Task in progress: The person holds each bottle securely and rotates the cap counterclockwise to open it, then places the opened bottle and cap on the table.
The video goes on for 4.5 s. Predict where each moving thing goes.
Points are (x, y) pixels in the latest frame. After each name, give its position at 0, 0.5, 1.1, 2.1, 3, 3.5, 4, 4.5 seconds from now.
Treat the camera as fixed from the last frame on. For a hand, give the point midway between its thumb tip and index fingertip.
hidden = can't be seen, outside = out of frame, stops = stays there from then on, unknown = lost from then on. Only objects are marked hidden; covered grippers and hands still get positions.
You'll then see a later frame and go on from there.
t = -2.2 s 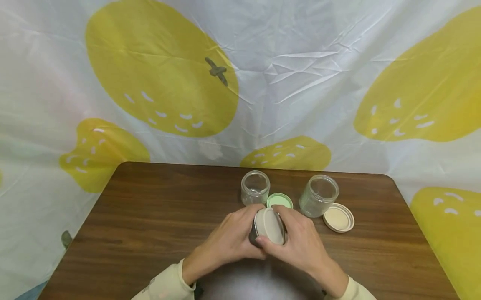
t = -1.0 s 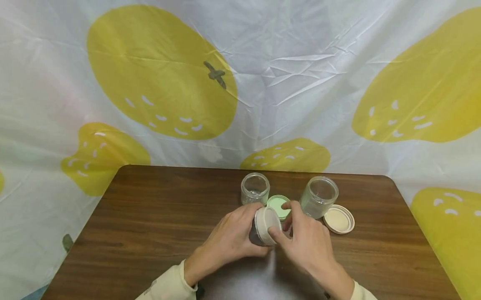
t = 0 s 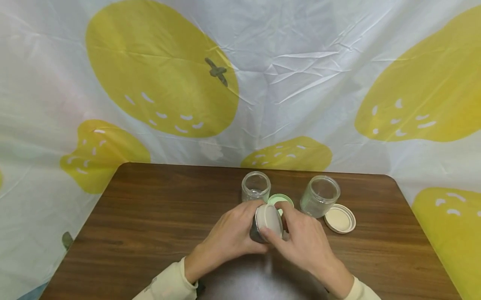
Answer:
right hand: (270, 214) (270, 215) (270, 220) (278, 204) (271, 215) (270, 217) (269, 219) (281, 213)

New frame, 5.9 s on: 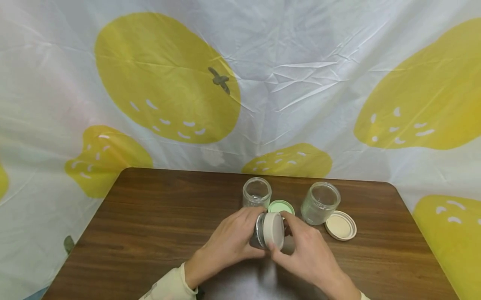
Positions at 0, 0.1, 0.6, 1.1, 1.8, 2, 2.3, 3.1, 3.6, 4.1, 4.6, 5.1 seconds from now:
small clear jar with dark contents: (258, 232) (258, 231) (258, 230) (256, 229) (247, 223) (244, 222) (240, 222) (226, 215) (214, 210) (213, 213) stops
off-white screw lid: (274, 231) (274, 230) (275, 228) (275, 228) (273, 228) (271, 231) (266, 233) (246, 230) (235, 225) (233, 229) (233, 232) (232, 234)
left hand: (267, 226) (267, 226) (267, 225) (263, 224) (253, 221) (251, 220) (247, 219) (234, 212) (222, 207) (220, 208) stops
right hand: (276, 224) (276, 223) (277, 223) (274, 224) (275, 225) (273, 228) (268, 230) (249, 225) (238, 220) (237, 224) (238, 226) (238, 229)

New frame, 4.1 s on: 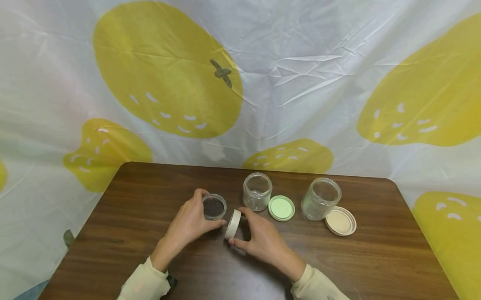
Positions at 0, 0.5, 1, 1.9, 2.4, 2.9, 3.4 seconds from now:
right hand: (237, 220) (239, 221) (238, 225) (240, 223) (241, 224) (244, 227) (246, 227)

